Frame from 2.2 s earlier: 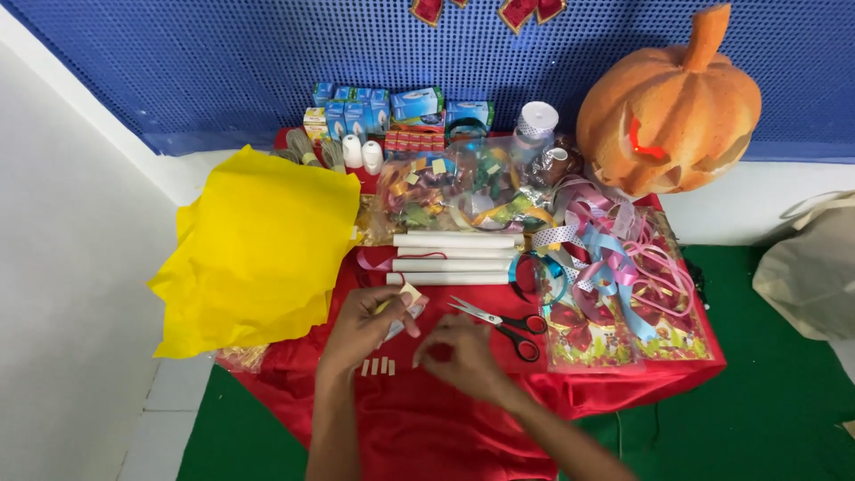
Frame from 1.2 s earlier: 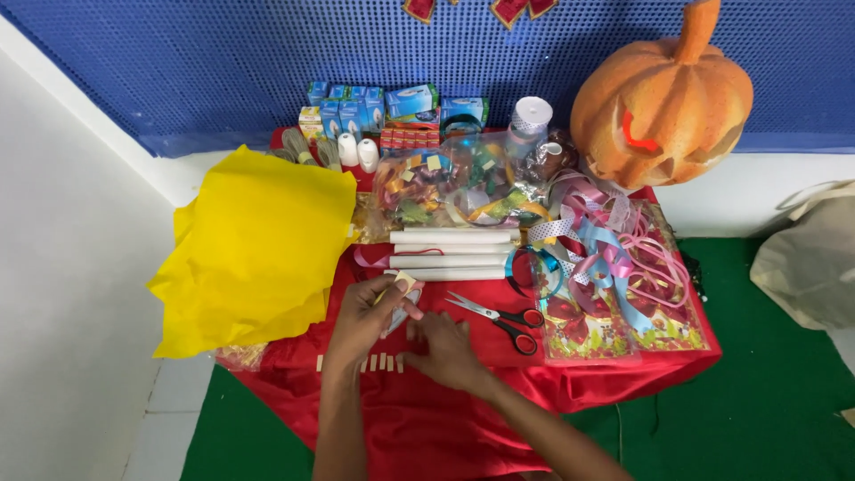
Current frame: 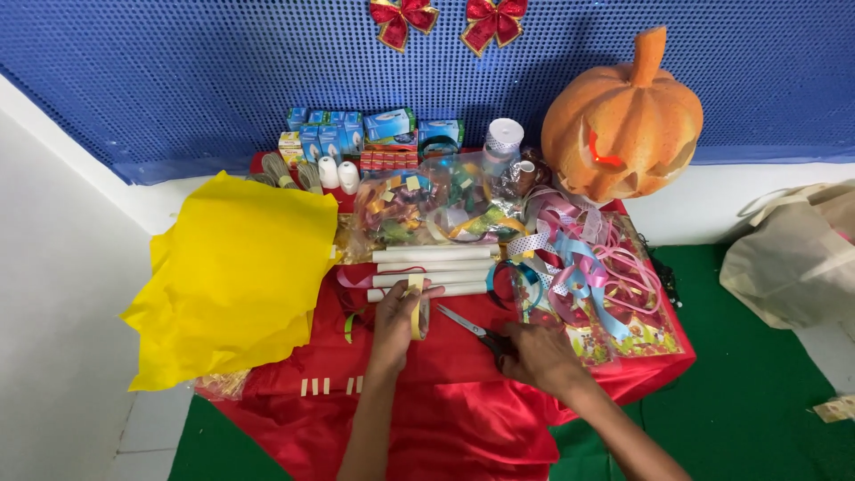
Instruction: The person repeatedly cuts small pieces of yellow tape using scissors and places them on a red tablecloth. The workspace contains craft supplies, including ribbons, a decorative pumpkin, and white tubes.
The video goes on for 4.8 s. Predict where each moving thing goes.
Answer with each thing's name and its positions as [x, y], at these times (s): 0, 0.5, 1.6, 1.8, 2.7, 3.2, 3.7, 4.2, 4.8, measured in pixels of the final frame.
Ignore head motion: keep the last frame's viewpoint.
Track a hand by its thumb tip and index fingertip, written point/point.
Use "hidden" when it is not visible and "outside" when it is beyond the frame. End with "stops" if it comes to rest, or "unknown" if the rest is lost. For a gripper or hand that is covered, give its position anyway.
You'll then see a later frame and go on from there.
scissors with black and red handles: [484, 335] [492, 288] [455, 258] [479, 292] [484, 306] [484, 305] [484, 306] [485, 310] [482, 316]
roll of yellow tape: [418, 309] [428, 312] [436, 312] [436, 308] [436, 322] [436, 323] [435, 324] [429, 324] [405, 313]
left hand: [417, 288]/[428, 288] [431, 301]/[441, 291] [442, 296]/[455, 295] [439, 292]/[455, 299] [444, 296]/[457, 300] [444, 297]/[456, 300] [444, 297]/[455, 301] [430, 298]/[440, 297] [425, 295]/[430, 299]
right hand: [514, 358]/[506, 345] [505, 342]/[499, 301] [464, 294]/[459, 272] [499, 323]/[491, 304] [510, 330]/[492, 305] [510, 330]/[493, 308] [510, 330]/[492, 309] [511, 326]/[489, 303] [515, 325]/[495, 309]

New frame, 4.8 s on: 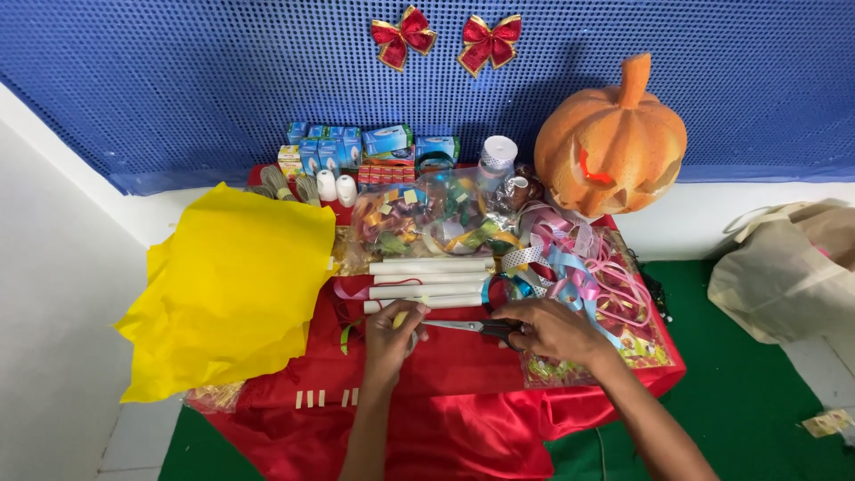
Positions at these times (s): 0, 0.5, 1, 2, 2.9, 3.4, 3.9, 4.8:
scissors with black and red handles: [480, 327] [459, 274] [451, 273] [377, 363] [426, 295] [429, 286] [428, 283] [486, 313]
roll of yellow tape: [402, 325] [410, 331] [409, 332] [311, 311] [423, 331] [429, 329] stops
small piece of yellow tape: [423, 309] [434, 307] [434, 312] [393, 392] [395, 396] [395, 396] hidden hidden
left hand: [423, 307]/[428, 311] [435, 319]/[439, 319] [435, 322]/[436, 323] [304, 317]/[309, 274] [422, 325]/[433, 302] [434, 323]/[438, 295] [440, 330]/[445, 301] [432, 307]/[450, 313]
right hand: [511, 337]/[491, 321] [440, 307]/[447, 294] [437, 305]/[439, 291] [401, 384]/[392, 371] [439, 313]/[433, 290] [452, 308]/[437, 282] [449, 315]/[438, 292] [505, 349]/[499, 326]

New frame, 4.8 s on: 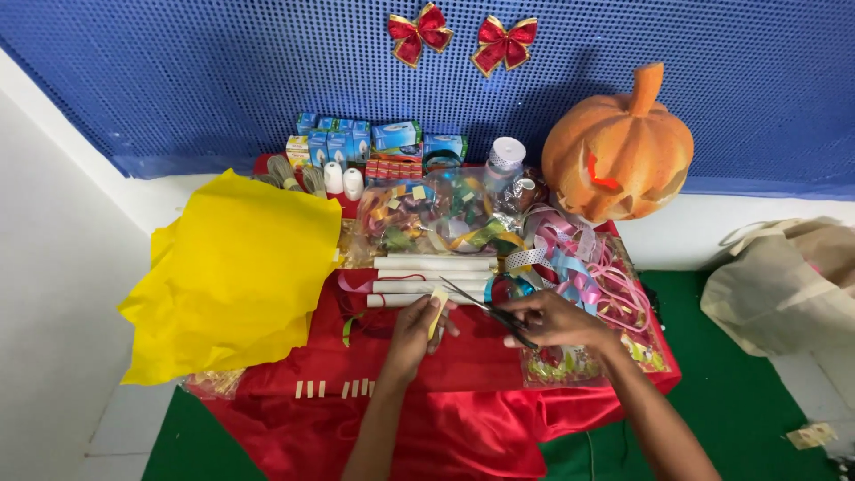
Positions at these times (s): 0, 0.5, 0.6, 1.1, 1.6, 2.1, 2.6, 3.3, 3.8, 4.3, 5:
scissors with black and red handles: [489, 309] [486, 315] [486, 315] [483, 313] [484, 314] [484, 314] [485, 314] [487, 315] [486, 310] [486, 317] [498, 293]
roll of yellow tape: [436, 317] [438, 322] [438, 322] [437, 324] [437, 324] [436, 324] [435, 323] [435, 324] [432, 324] [402, 302] [396, 300]
left hand: [436, 300]/[453, 307] [439, 300]/[451, 307] [439, 300]/[451, 306] [441, 299]/[453, 307] [440, 300]/[452, 307] [438, 299]/[450, 305] [438, 298]/[452, 306] [438, 300]/[454, 307] [436, 300]/[450, 308] [426, 305]/[421, 286] [426, 297]/[415, 286]
right hand: [507, 345]/[501, 322] [507, 348]/[491, 325] [505, 347]/[492, 325] [504, 344]/[489, 323] [503, 343]/[486, 321] [505, 342]/[489, 322] [505, 341]/[490, 322] [504, 339]/[490, 322] [506, 335]/[493, 318] [515, 330]/[496, 309] [470, 312]/[479, 294]

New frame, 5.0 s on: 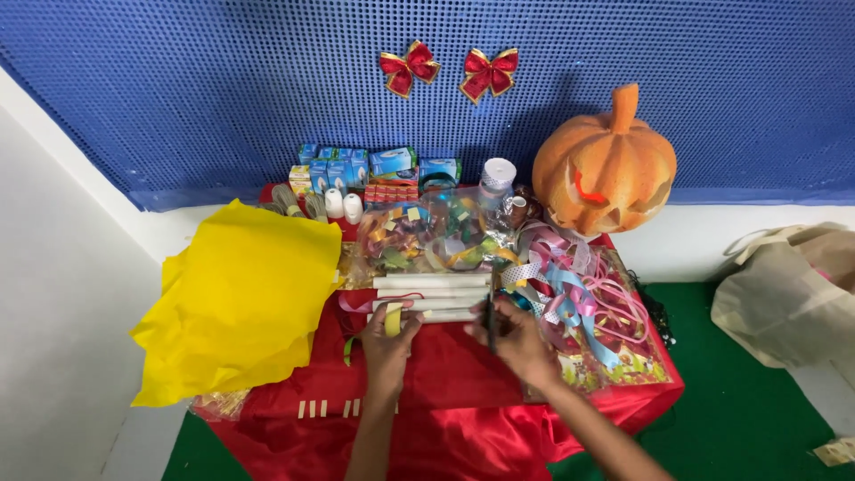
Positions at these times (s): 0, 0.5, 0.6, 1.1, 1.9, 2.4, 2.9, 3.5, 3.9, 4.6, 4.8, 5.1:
scissors with black and red handles: [492, 310] [454, 288] [455, 299] [386, 378] [421, 344] [440, 300] [447, 298] [487, 321] [499, 341] [495, 337] stops
roll of yellow tape: [393, 321] [395, 323] [385, 321] [318, 318] [335, 320] [440, 345] [446, 347] [443, 337] [444, 346] stops
small piece of yellow tape: [427, 314] [429, 315] [430, 325] [408, 403] stops
left hand: [422, 317]/[411, 306] [424, 317]/[416, 309] [403, 317]/[404, 303] [310, 301]/[317, 287] [326, 311]/[341, 287] [442, 342]/[452, 327] [455, 339]/[462, 320] [444, 321]/[460, 328] stops
right hand: [465, 330]/[474, 311] [434, 316]/[437, 303] [437, 322]/[438, 308] [411, 401]/[398, 384] [423, 376]/[424, 354] [450, 330]/[452, 301] [452, 340]/[454, 318] [502, 365]/[503, 338] [517, 379]/[512, 356] [511, 372]/[506, 354] [511, 370]/[504, 351] [509, 369]/[501, 347]

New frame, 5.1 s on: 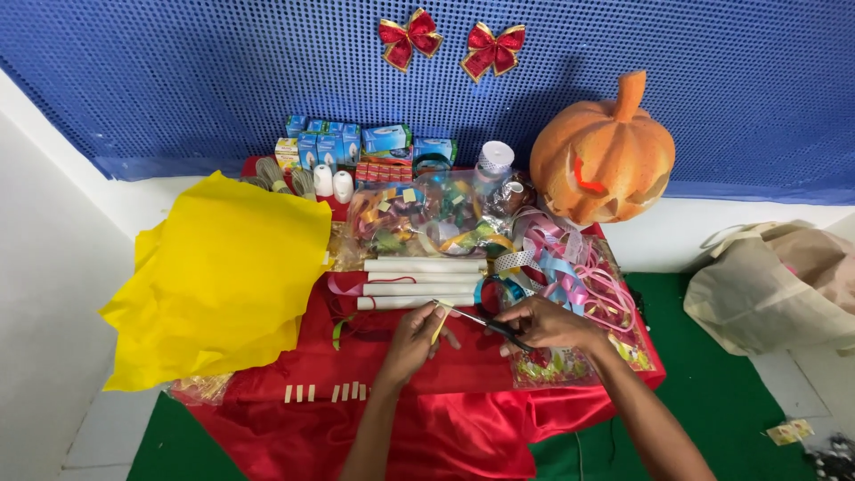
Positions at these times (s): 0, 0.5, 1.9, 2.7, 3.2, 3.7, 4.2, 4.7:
scissors with black and red handles: [486, 322] [488, 323] [479, 322] [485, 313] [457, 275] [457, 277] [393, 357] [402, 348]
roll of yellow tape: [437, 331] [435, 331] [396, 310] [388, 305] [391, 309] [394, 309] [315, 301] [326, 302]
small piece of yellow tape: hidden hidden [433, 319] [426, 303] [429, 306] [433, 307] [406, 387] [408, 392]
left hand: [441, 311]/[456, 317] [442, 311]/[452, 322] [423, 315]/[422, 291] [418, 306]/[410, 289] [421, 310]/[413, 295] [423, 310]/[414, 294] [312, 288]/[316, 269] [328, 293]/[331, 270]
right hand: [501, 355]/[493, 334] [503, 351]/[499, 336] [509, 333]/[497, 318] [490, 331]/[480, 297] [431, 304]/[438, 281] [435, 305]/[438, 281] [408, 387]/[402, 368] [418, 375]/[412, 355]

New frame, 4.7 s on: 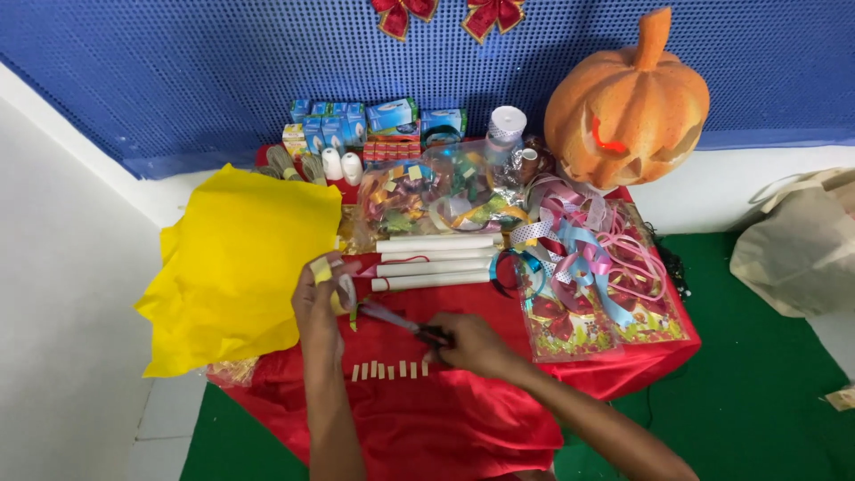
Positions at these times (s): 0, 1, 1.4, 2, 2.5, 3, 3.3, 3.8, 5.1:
scissors with black and red handles: [417, 329] [451, 271] [451, 270] [503, 301] [499, 304] stops
roll of yellow tape: [335, 289] [454, 315] [451, 314] [450, 312] [450, 312] [450, 312] [449, 313] [446, 312] [406, 288]
left hand: [336, 280]/[338, 256] [457, 308]/[465, 297] [456, 306]/[467, 300] [451, 293]/[470, 300] [451, 292]/[466, 301] [450, 293]/[464, 284] [450, 292]/[468, 292] [448, 291]/[467, 294] [435, 291]/[428, 274]
right hand: [433, 354]/[427, 335] [460, 297]/[455, 285] [453, 294]/[455, 286] [522, 340]/[504, 303] [519, 336]/[501, 306] [517, 337]/[505, 312] [517, 335]/[505, 309] [514, 331]/[503, 310] [520, 319]/[505, 304]

